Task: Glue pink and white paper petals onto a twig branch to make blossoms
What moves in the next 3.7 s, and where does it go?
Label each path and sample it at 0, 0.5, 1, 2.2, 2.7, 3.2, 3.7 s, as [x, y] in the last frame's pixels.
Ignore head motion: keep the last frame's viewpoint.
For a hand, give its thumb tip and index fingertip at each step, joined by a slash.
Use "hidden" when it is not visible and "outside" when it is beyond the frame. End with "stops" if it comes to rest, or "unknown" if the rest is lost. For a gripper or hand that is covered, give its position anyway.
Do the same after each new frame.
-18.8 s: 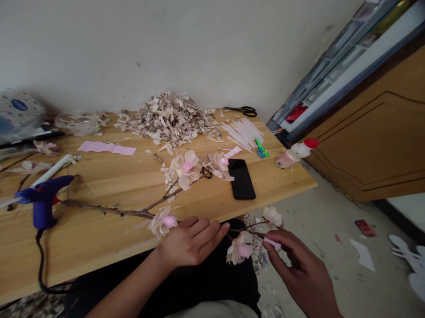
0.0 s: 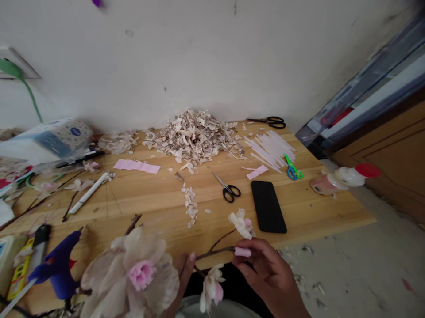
twig branch with paper blossoms: hidden hidden [189, 281] [162, 220] [171, 216] [165, 215] [163, 219]
small rolled pink paper strip: [242, 252] [272, 278] outside [192, 282] [215, 277] [217, 270] [219, 269]
right hand: [244, 261]/[243, 245] [284, 258]/[288, 253] [201, 300]/[199, 301] [211, 292]/[206, 295] [213, 294]/[205, 296] [211, 291]/[203, 292] [210, 289]/[204, 294]

